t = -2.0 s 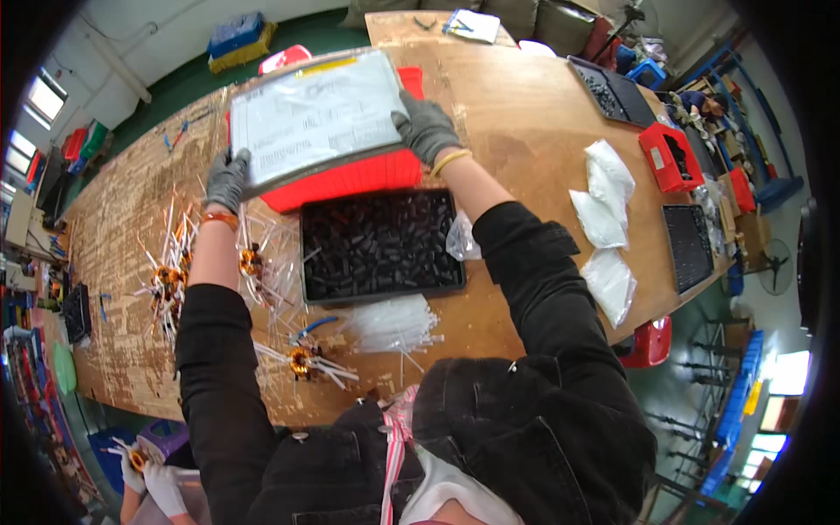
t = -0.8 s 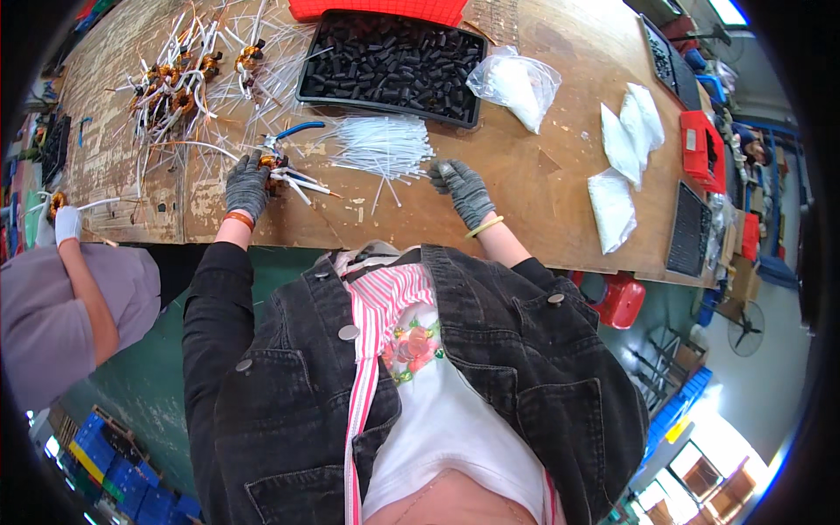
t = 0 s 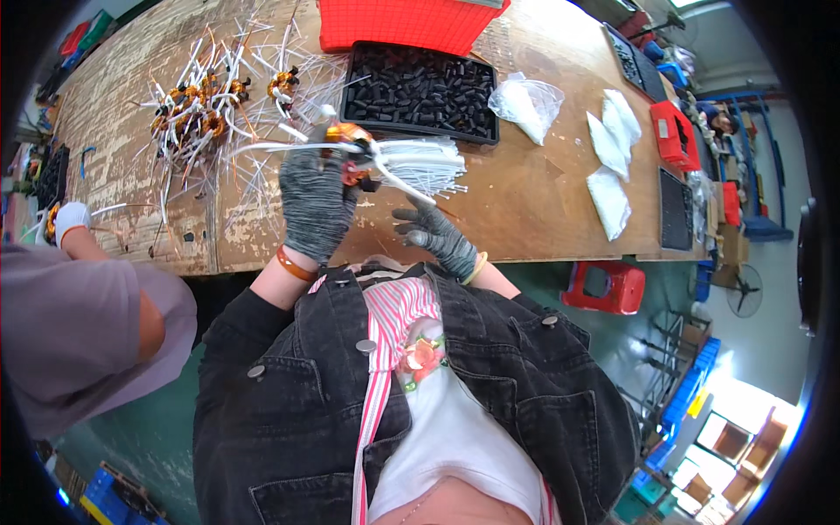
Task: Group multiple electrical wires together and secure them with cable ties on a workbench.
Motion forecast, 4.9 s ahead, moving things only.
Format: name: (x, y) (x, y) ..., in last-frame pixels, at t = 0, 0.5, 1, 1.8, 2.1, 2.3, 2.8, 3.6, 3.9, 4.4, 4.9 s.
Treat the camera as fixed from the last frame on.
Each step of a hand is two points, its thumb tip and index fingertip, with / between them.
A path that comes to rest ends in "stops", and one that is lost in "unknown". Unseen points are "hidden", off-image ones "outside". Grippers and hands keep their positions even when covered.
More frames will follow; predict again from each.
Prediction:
copper coil with white-sleeved leads: (346, 144) (279, 149) (316, 226) (360, 236) (357, 235) (352, 233) (338, 217) (340, 213) (340, 215) (339, 214) (335, 220)
left hand: (353, 178)/(343, 148) (267, 171)/(276, 132) (300, 215)/(312, 217) (360, 252)/(357, 252) (386, 234)/(382, 204) (376, 237)/(374, 211) (358, 235)/(356, 205) (380, 225)/(380, 217) (382, 214)/(377, 212) (399, 202)/(387, 199) (389, 197)/(380, 195)
right hand: (414, 236)/(408, 195) (315, 198)/(317, 157) (407, 229)/(414, 224) (437, 221)/(439, 218) (435, 217)/(439, 214) (437, 225)/(441, 222) (426, 235)/(418, 229) (432, 227)/(429, 239) (443, 218)/(442, 215) (454, 198)/(453, 195) (484, 200)/(480, 200)

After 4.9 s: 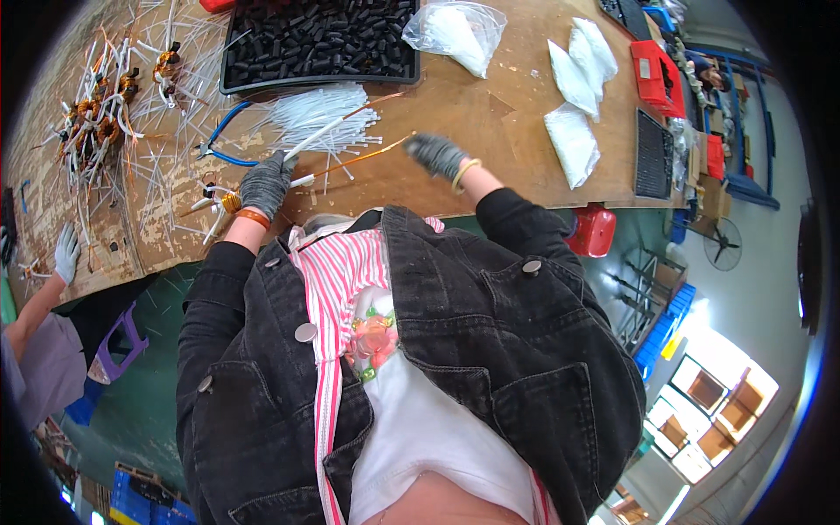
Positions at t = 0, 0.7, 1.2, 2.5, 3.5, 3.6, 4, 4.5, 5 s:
copper coil with white-sleeved leads: (231, 202) (230, 202) (233, 200) (232, 201) (233, 200) (232, 200) (232, 201) (244, 192) (246, 190)
small black sleeve: hidden hidden hidden hidden (418, 80) (423, 90) (397, 96) (394, 100) (426, 92)
right hand: (408, 149)/(405, 147) (456, 72)/(441, 80) (351, 43)/(336, 29) (443, 58)/(430, 60) (431, 72)/(418, 79) (435, 74)/(426, 74) (401, 100)/(396, 89) (400, 101)/(400, 100) (437, 75)/(426, 87)

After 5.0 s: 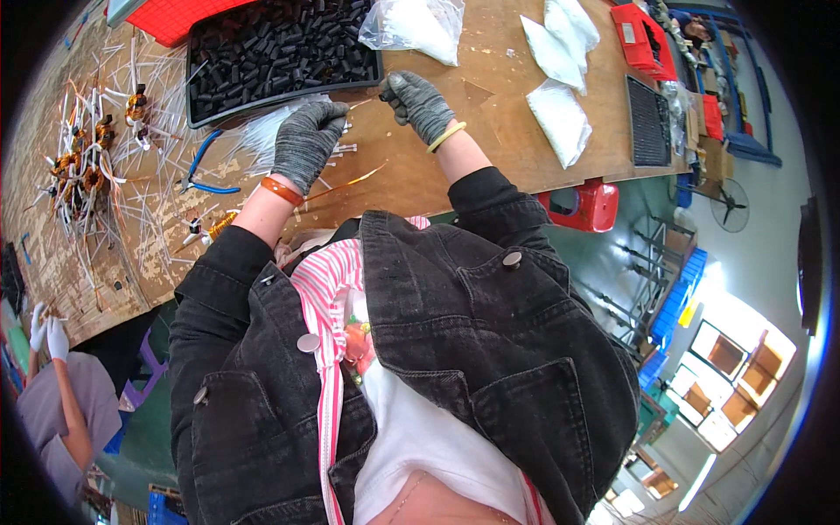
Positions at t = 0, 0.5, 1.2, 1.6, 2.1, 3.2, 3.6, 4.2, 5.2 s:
copper coil with white-sleeved leads: (223, 226) (222, 226) (223, 224) (219, 228) (213, 230) (211, 261) (209, 203) (218, 229) (223, 231)
small black sleeve: (386, 94) (371, 97) (348, 104) (334, 105) (303, 134) (253, 212) (282, 187) (272, 183) (270, 185)
left hand: (341, 120)/(343, 110) (340, 120)/(342, 110) (339, 117)/(336, 106) (317, 134)/(309, 111) (251, 197)/(248, 189) (242, 226)/(245, 225) (268, 197)/(267, 196) (265, 212)/(260, 189) (316, 218)/(320, 204)
right hand: (395, 75)/(385, 90) (379, 75)/(370, 89) (346, 90)/(349, 94) (342, 95)/(339, 101) (301, 129)/(304, 134) (276, 189)/(278, 192) (333, 225)/(321, 226) (337, 214)/(325, 213) (412, 178)/(397, 184)

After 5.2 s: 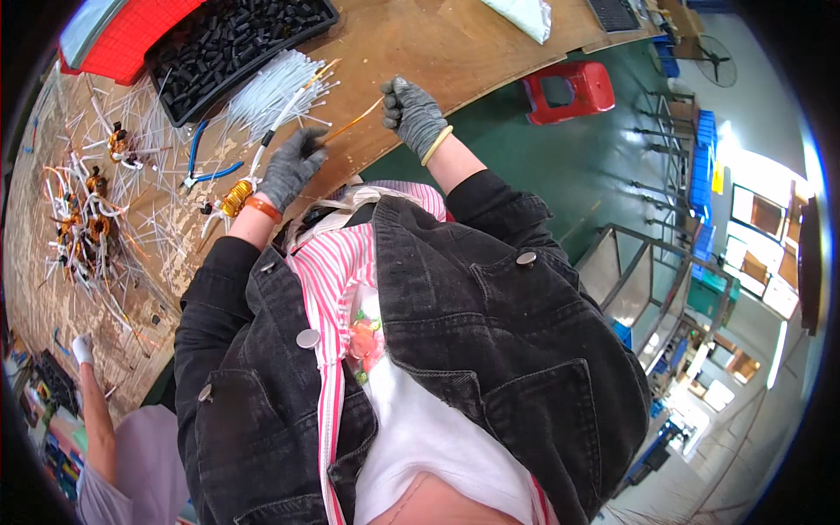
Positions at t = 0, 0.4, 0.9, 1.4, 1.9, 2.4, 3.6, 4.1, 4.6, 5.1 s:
copper coil with white-sleeved leads: (236, 198) (231, 187) stops
small black sleeve: hidden hidden hidden (396, 92) (394, 95) (400, 84) (389, 93) (386, 89) (382, 91) (369, 100)
left hand: (324, 150)/(323, 138) (350, 131)/(354, 120) (351, 119)/(355, 111) (351, 115)/(352, 105) stops
right hand: (399, 78)/(388, 90) (391, 95)/(375, 102) (392, 87)/(382, 92) (407, 86)/(397, 94) (400, 81)/(394, 92) (403, 82)/(395, 79) (396, 78)/(386, 89) (391, 71)/(385, 85) (383, 74)/(381, 87) (367, 87)/(368, 97)

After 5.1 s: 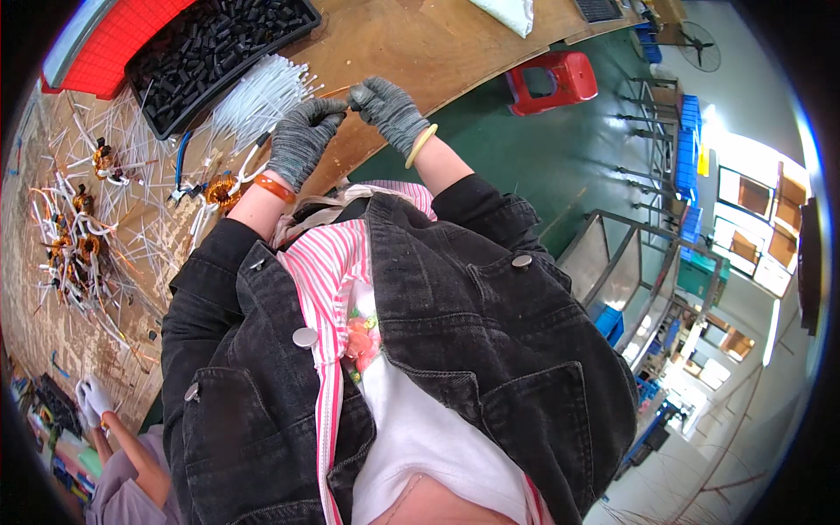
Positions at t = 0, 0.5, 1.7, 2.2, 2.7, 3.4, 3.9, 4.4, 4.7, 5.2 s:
copper coil with white-sleeved leads: (223, 193) (223, 194) (216, 192) (213, 198) (218, 204) (214, 212) (212, 212) stops
small black sleeve: (262, 138) (261, 140) (263, 139) (263, 147) (258, 164) (267, 180) (265, 191) stops
small black sleeve: (354, 104) hidden (294, 146) (274, 158) (255, 181) (257, 217) (247, 216) stops
left hand: (336, 118)/(340, 107) (331, 116)/(332, 106) (274, 168)/(271, 157) (249, 185)/(249, 182) (243, 195)/(243, 179) (204, 221)/(199, 198) (210, 224)/(202, 203) (260, 257)/(246, 247) (272, 243)/(260, 235) (278, 241)/(265, 233)
right hand: (353, 90)/(354, 100) (338, 100)/(347, 100) (301, 150)/(299, 141) (279, 163)/(277, 151) (263, 186)/(264, 173) (331, 163)/(318, 154) (288, 122)/(286, 107) (281, 106)/(284, 101) (284, 91)/(277, 84) (277, 111)/(267, 112)

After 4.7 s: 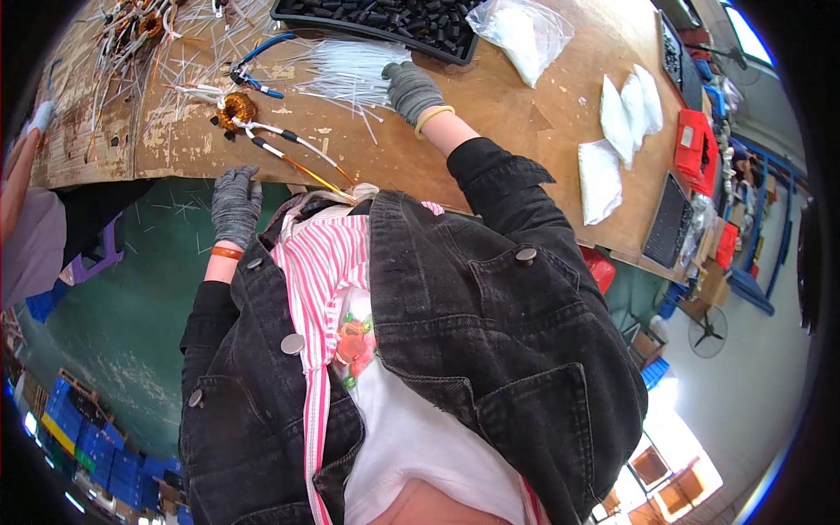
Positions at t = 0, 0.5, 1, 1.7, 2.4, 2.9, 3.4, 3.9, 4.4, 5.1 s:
small bunch of white cable ties: hidden hidden (368, 72) (412, 60) (400, 62) (411, 63) (352, 110) (331, 102) (422, 75) (427, 89)
left hand: (254, 183)/(253, 167) (260, 185)/(258, 170) (263, 185)/(261, 167) (266, 187)/(265, 172) (378, 140)/(357, 108) (321, 127)/(320, 118) (310, 119)/(324, 113) (306, 107)/(316, 94) (278, 128)/(274, 99) (291, 147)/(297, 129)
right hand: (388, 84)/(389, 73) (366, 93)/(359, 84) (371, 82)/(366, 75) (403, 57)/(405, 56) (404, 47)/(400, 52) (409, 46)/(401, 52) (345, 111)/(336, 118) (339, 125)/(344, 131) (405, 94)/(393, 91) (420, 99)/(417, 93)

